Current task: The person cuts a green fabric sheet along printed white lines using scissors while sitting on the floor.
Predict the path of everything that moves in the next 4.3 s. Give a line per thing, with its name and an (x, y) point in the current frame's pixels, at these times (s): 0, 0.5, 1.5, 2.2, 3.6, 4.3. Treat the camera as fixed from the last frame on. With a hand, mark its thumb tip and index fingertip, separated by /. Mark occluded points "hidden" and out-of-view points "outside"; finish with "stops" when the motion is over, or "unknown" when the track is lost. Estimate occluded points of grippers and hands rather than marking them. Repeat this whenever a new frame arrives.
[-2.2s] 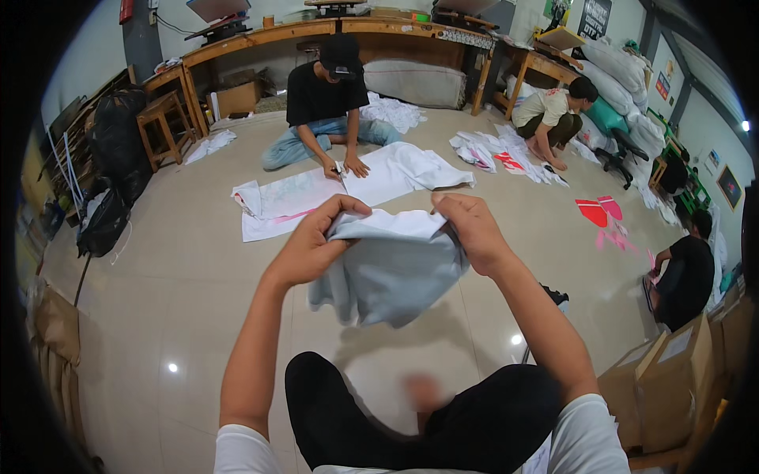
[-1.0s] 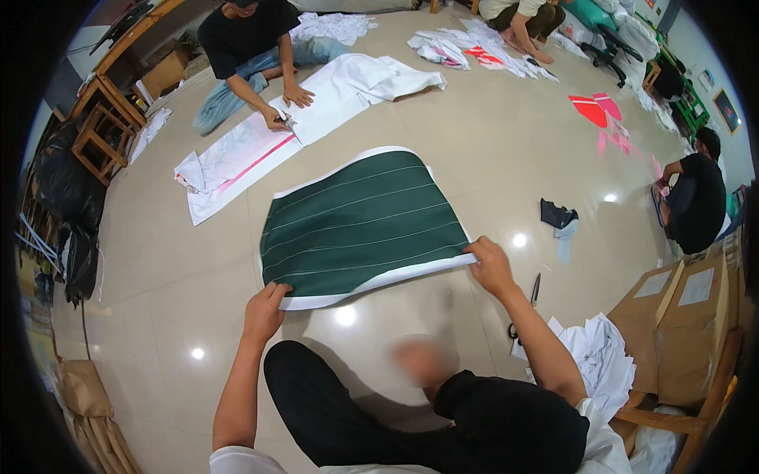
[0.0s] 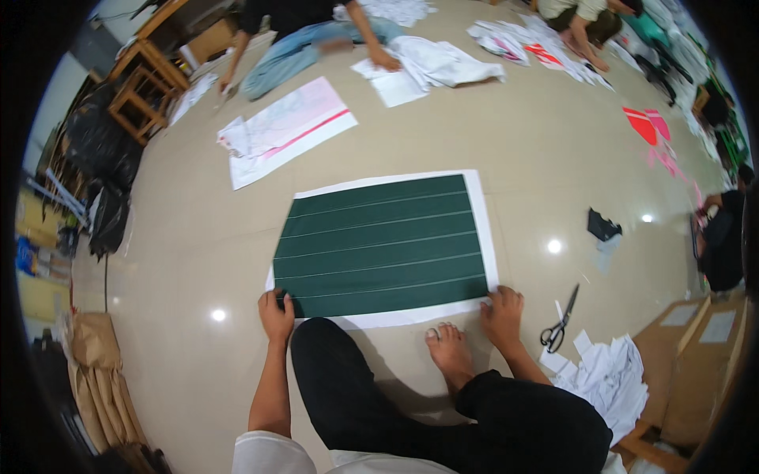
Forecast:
green striped fabric sheet with white border: (382, 249) (391, 253) (380, 248) (372, 256) (363, 253) (359, 253)
left hand: (288, 299)/(278, 289) (314, 225)/(295, 207) (266, 207)/(248, 196) (275, 262)/(253, 256) (280, 275)/(263, 261) (280, 291)/(262, 279)
right hand: (484, 308)/(493, 293) (476, 313)/(483, 295) (475, 312)/(482, 293) (470, 301)/(481, 277) (453, 301)/(462, 274) (442, 300)/(454, 273)

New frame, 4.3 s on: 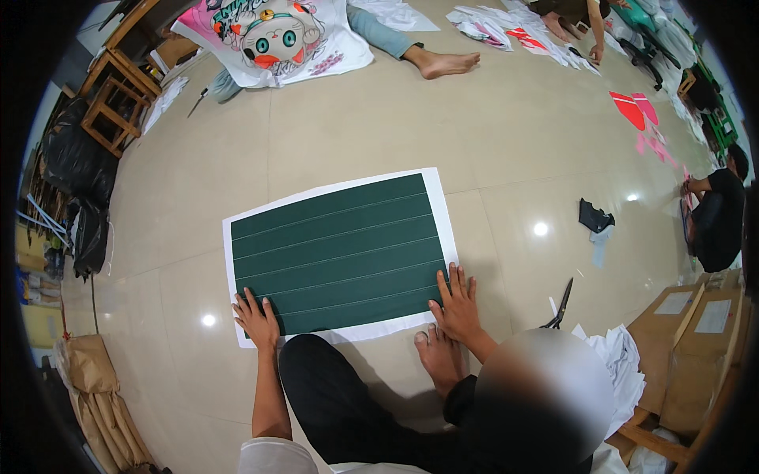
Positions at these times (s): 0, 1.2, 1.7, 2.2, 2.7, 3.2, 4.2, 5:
black scissors: (559, 314) (571, 309) (521, 331) (477, 357) (462, 347) stops
left hand: (264, 301)/(244, 289) (472, 336)/(470, 322) (446, 322)/(450, 323) (437, 333)/(441, 332) (436, 327)/(444, 330) (440, 318)/(446, 327) (447, 317)/(449, 327) unknown
right hand: (433, 302)/(443, 273) (561, 323)/(566, 327) (515, 346)/(514, 357) (468, 377)/(475, 384) (454, 365)/(459, 374) stops

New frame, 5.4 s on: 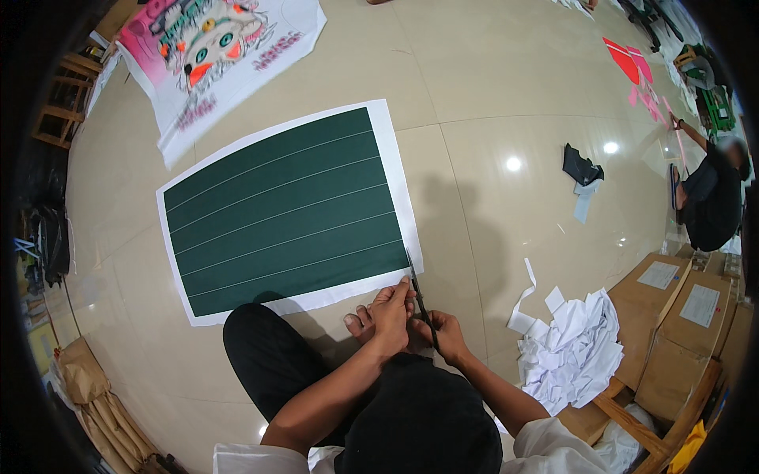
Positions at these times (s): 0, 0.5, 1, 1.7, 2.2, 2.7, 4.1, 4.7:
black scissors: (422, 303) (422, 299) (422, 299) (421, 299) (419, 293) (419, 291) (417, 282) (418, 283)
right hand: (415, 323)/(425, 332) (414, 318)/(424, 327) (414, 318)/(425, 326) (415, 319)/(426, 328) (412, 310)/(422, 320) (411, 309)/(422, 318) (409, 301)/(418, 309) (410, 303)/(421, 311)

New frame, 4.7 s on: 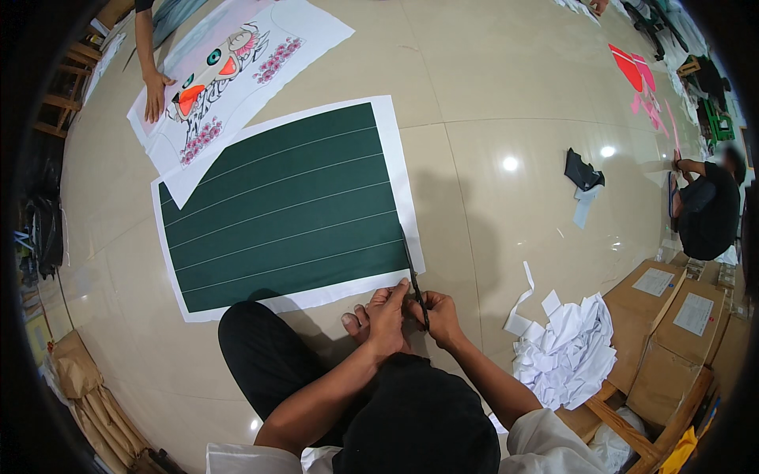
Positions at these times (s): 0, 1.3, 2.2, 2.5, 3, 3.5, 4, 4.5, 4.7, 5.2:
black scissors: (416, 283) (412, 269) (410, 265) (409, 261) (410, 260) (408, 255) (407, 249) stops
right hand: (408, 303)/(418, 312) (403, 287)/(412, 295) (403, 286)/(413, 294) (402, 281)/(411, 288) (403, 282)/(411, 287) (405, 278)/(411, 286) (403, 271)/(407, 279) stops

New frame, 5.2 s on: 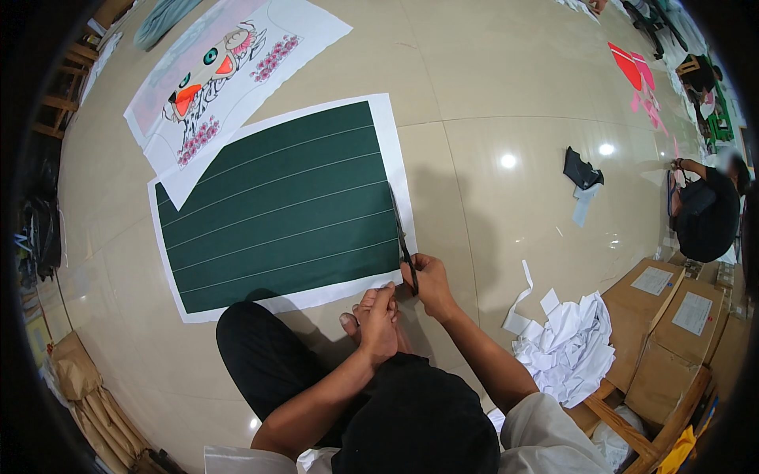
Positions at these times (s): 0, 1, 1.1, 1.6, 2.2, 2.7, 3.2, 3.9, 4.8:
black scissors: (403, 243) (403, 238) (402, 236) (400, 231) (402, 231) (401, 222) (399, 223) (397, 211) (396, 202)
right hand: (401, 265)/(406, 274) (399, 258)/(404, 269) (399, 257)/(404, 268) (396, 251)/(401, 261) (396, 252)/(402, 263) (393, 242)/(400, 253) (393, 241)/(400, 252) (390, 231)/(397, 241) (387, 222)/(395, 232)

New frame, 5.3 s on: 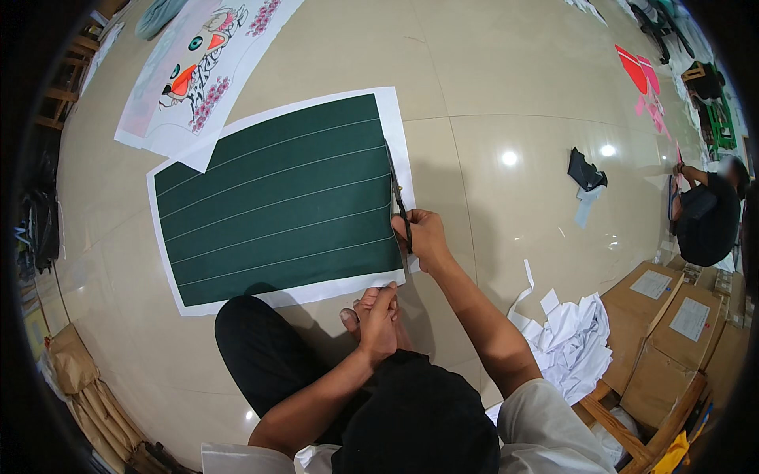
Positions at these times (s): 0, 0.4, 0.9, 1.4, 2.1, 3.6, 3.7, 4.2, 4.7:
black scissors: (400, 198) (399, 192) (397, 191) (398, 188) (397, 184) (396, 177) (395, 178) (393, 169) (393, 168)
right hand: (391, 220)/(399, 229) (389, 211)/(399, 221) (387, 210)/(397, 220) (388, 208)/(397, 217) (387, 204)/(397, 214) (386, 196)/(395, 206) (386, 197)/(395, 207) (384, 187)/(394, 195) (383, 186)/(393, 194)

